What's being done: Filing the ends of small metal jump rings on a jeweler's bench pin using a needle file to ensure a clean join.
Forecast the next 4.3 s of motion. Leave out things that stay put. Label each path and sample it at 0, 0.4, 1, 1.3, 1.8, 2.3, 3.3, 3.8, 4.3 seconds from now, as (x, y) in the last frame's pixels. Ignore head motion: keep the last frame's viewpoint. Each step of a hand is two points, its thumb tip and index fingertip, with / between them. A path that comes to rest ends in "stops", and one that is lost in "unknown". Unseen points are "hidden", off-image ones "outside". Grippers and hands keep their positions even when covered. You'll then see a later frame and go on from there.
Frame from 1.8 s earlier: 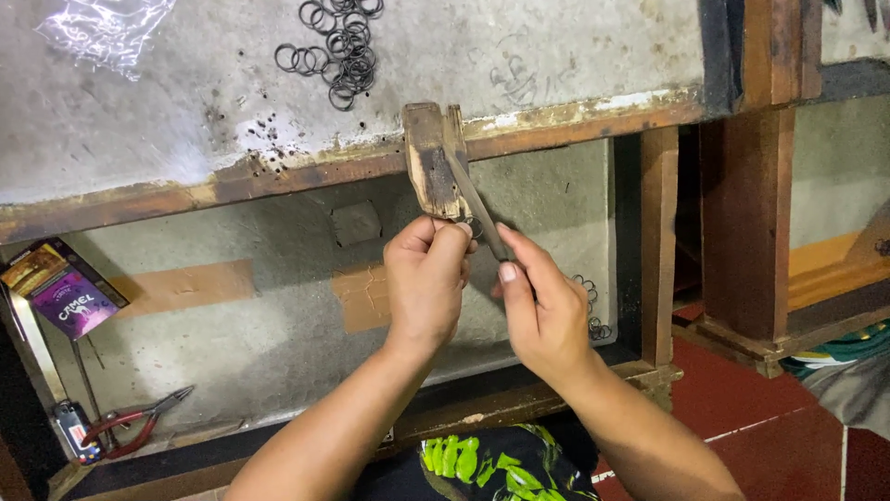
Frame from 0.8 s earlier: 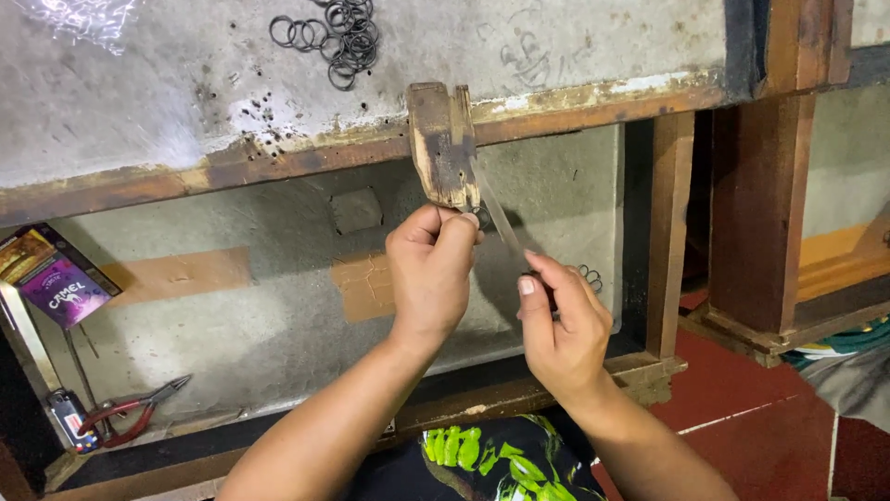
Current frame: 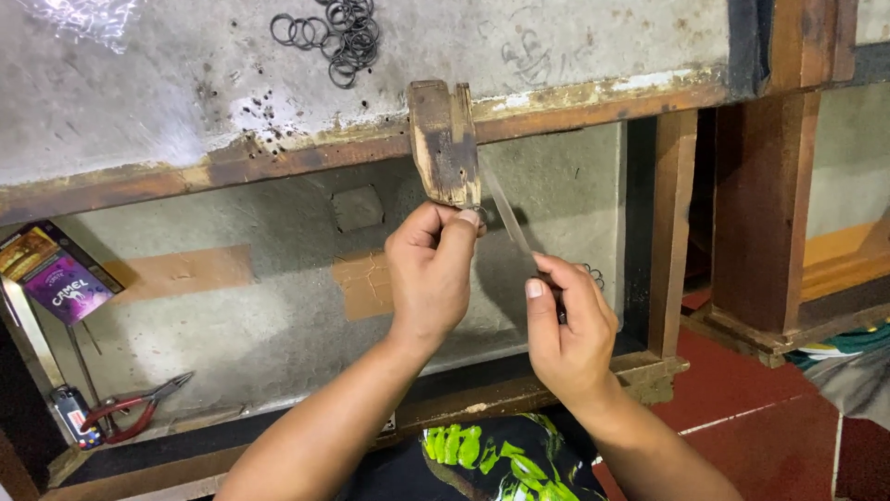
flat metal hand file: (516, 237) (482, 190) (472, 189) (473, 195) (476, 197) (473, 189) (477, 191) (503, 162) (493, 226)
right hand: (539, 278)/(532, 256) (515, 232)/(508, 220) (509, 236)/(501, 235) (513, 244)/(504, 245) (513, 250)/(505, 250) (506, 236)/(499, 237) (509, 243)/(499, 246) (526, 222)/(513, 221) (517, 272)/(511, 269)

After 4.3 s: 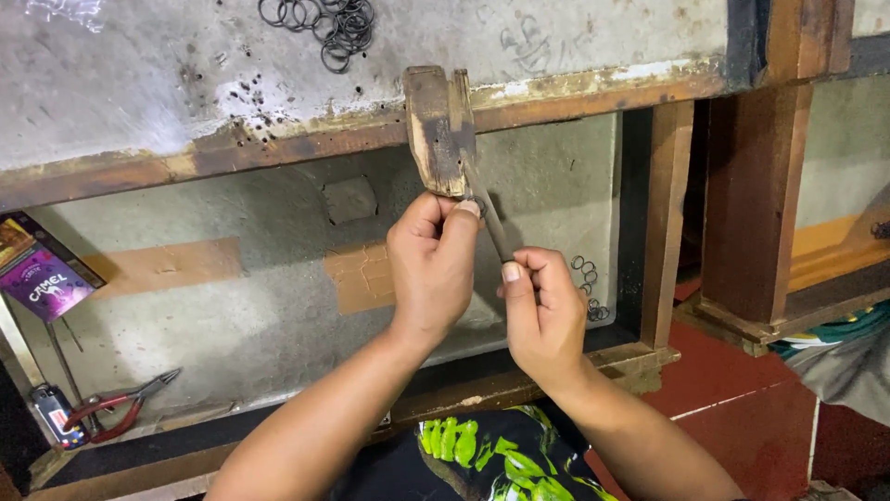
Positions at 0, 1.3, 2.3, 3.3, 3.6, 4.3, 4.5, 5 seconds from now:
flat metal hand file: (491, 218) (479, 190) (477, 188) (525, 222) (517, 236) (521, 244) (523, 237) (514, 239)
right hand: (515, 264)/(509, 262) (514, 247)/(507, 245) (513, 244)/(503, 244) (543, 270)/(536, 268) (538, 281)/(534, 278) (546, 277)/(544, 264) (554, 273)/(548, 253) (543, 272)/(536, 262)

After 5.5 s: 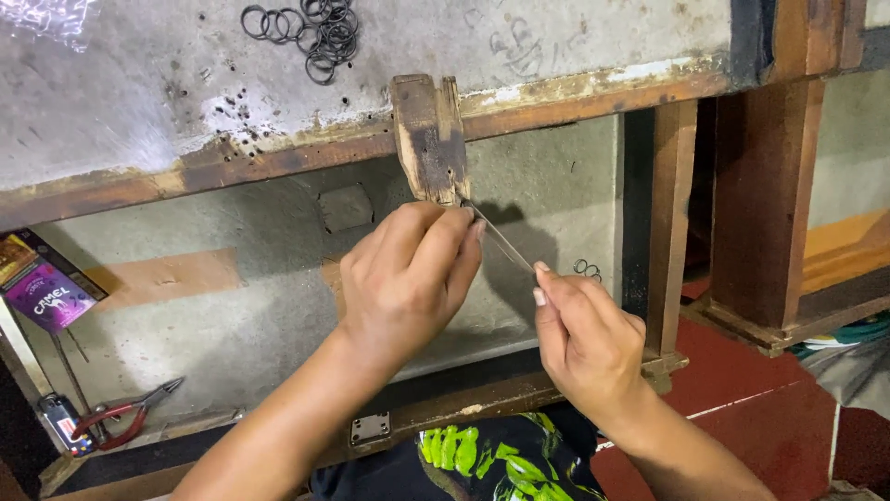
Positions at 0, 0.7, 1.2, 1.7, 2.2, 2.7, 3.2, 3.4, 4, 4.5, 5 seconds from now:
flat metal hand file: (510, 249) (520, 248) (517, 254) (488, 212) (461, 204) (457, 205) (475, 221) (455, 195) (455, 190) (436, 169) (422, 170)
left hand: (469, 224)/(469, 212) (462, 218)/(455, 221) (465, 218)/(453, 232) stops
right hand: (541, 290)/(531, 278) (558, 306)/(559, 283) (563, 299)/(559, 278) (543, 264)/(530, 247) (523, 248)/(508, 237) (523, 251)/(510, 241) (531, 267)/(516, 254) (510, 241)/(497, 225) (518, 244)/(507, 230) (508, 235)/(496, 216) (504, 237)/(489, 220)

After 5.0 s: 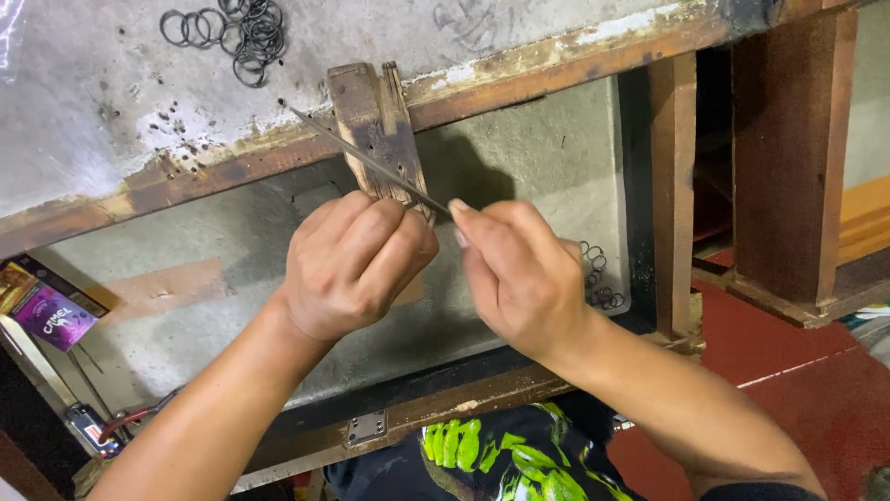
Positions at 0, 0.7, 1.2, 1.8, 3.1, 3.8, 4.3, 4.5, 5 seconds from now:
flat metal hand file: (377, 166) (395, 164) (379, 160) (368, 148) (502, 230) (488, 285) (481, 291) (483, 295) (502, 323)
small dark metal ring: (427, 216) (428, 214) (426, 214) (424, 215) (418, 222) (498, 417) (496, 435) (491, 434) (495, 445)
left hand: (431, 222)/(419, 228) (428, 221)/(419, 227) (424, 216)/(416, 229) (429, 228)/(414, 231) (427, 227)/(421, 226) (491, 446)/(475, 414) (481, 446)/(481, 449) (500, 468)/(484, 444) (488, 450)/(484, 444)
right hand: (475, 229)/(455, 213) (480, 232)/(465, 217) (470, 224)/(453, 207) (462, 215)/(444, 197) (545, 286)/(539, 265) (518, 401)/(503, 397) (514, 421)/(503, 407) (514, 423)/(506, 407) (517, 432)/(510, 423)

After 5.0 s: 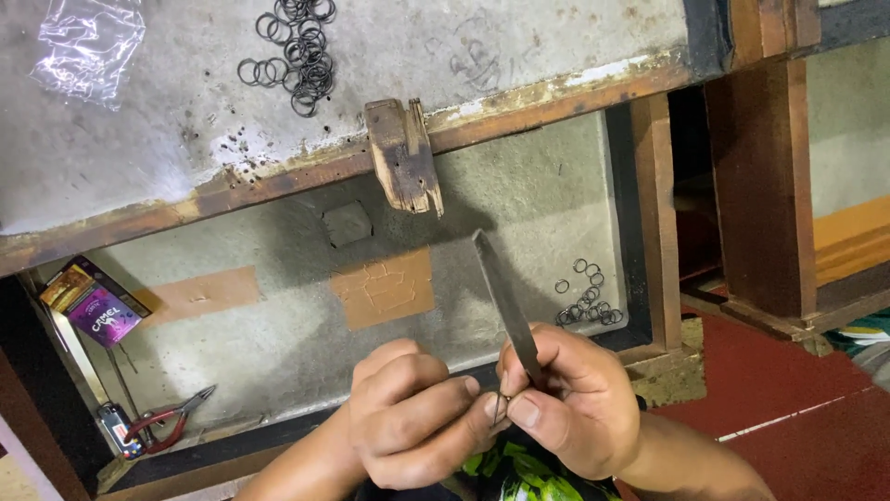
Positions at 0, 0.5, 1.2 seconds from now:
flat metal hand file: (506, 306) (523, 340) (549, 380)
small dark metal ring: (501, 408) (495, 402) (498, 384)
left hand: (494, 409)/(491, 403) (479, 403)/(477, 385) (488, 379)/(506, 365)

